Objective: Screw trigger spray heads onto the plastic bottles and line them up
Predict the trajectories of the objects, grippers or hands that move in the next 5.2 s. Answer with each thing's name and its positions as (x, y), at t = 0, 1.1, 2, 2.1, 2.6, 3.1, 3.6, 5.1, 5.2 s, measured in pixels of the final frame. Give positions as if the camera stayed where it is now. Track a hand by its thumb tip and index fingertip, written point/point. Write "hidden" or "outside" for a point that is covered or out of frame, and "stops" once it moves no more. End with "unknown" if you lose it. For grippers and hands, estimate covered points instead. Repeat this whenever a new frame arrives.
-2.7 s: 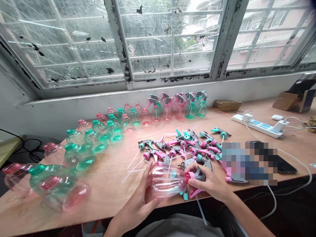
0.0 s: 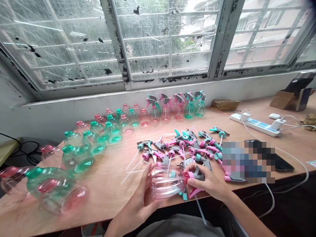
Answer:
left hand: (158, 197)/(149, 164) (158, 196)/(147, 163) (161, 200)/(148, 163) (161, 199)/(148, 163) (161, 201)/(148, 163) (159, 197)/(151, 164) (163, 203)/(152, 161) (162, 205)/(150, 163) (161, 203)/(151, 164)

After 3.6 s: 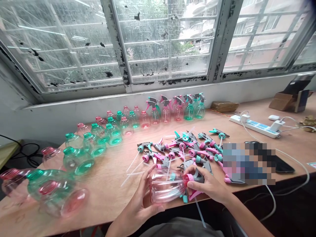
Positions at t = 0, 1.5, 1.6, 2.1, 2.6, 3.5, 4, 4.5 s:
left hand: (163, 205)/(152, 163) (162, 208)/(151, 165) (161, 205)/(152, 165) (162, 205)/(152, 166) (163, 210)/(151, 166) (161, 205)/(157, 169) (163, 203)/(156, 169) (155, 195)/(166, 184)
right hand: (187, 183)/(186, 178) (186, 182)/(186, 178) (186, 182)/(186, 178) (187, 182)/(186, 178) (187, 181)/(187, 179) (187, 182)/(187, 178) (187, 182)/(188, 178) (188, 175)/(189, 177)

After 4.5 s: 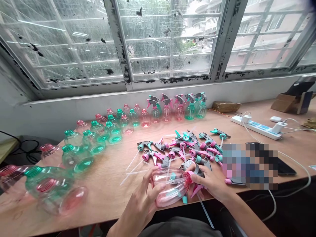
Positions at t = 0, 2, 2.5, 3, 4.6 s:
clear pink plastic bottle: (169, 187) (149, 121) (158, 120) stops
pink and grey trigger spray head: (197, 179) (149, 109) (158, 109) stops
clear pink plastic bottle: (145, 119) (145, 119) (145, 119) (149, 116) (193, 223)
left hand: (155, 195)/(166, 184) (150, 127)/(148, 125) (155, 126)/(153, 123) (154, 126)/(153, 123) outside/(197, 196)
right hand: (188, 176)/(189, 177) (195, 170)/(183, 182) (191, 172)/(182, 181) (189, 174)/(183, 182) (182, 174)/(182, 172)

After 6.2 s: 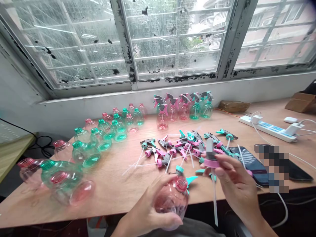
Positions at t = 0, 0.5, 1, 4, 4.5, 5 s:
clear pink plastic bottle: (172, 199) (184, 187) (185, 192) (168, 184) (167, 184) (166, 187)
pink and grey trigger spray head: (210, 155) (225, 160) (243, 167) (199, 191) (200, 193) (199, 194)
left hand: (178, 225)/(174, 178) (198, 208)/(184, 168) (197, 216)/(186, 170) unknown

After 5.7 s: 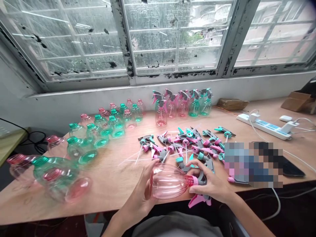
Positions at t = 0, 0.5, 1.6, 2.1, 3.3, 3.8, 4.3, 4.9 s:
pink and grey trigger spray head: (200, 187) (202, 185) (200, 180) stops
left hand: (162, 195)/(155, 161) (163, 195)/(158, 162) (166, 194)/(151, 157) (163, 195)/(153, 158) (164, 194)/(152, 158) (167, 201)/(154, 159) (164, 201)/(154, 160) (163, 198)/(154, 160)
right hand: (188, 189)/(187, 168) (190, 182)/(190, 172) (188, 177)/(190, 173) (189, 182)/(189, 177) stops

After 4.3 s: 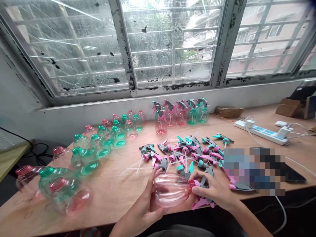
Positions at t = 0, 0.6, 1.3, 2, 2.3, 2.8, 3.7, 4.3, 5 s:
left hand: (166, 211)/(156, 168) (165, 208)/(156, 168) (168, 211)/(155, 168) (168, 212)/(155, 168) (166, 207)/(159, 170) (166, 208)/(158, 169) (164, 201)/(154, 167) (167, 206)/(156, 167) (167, 208)/(157, 168)

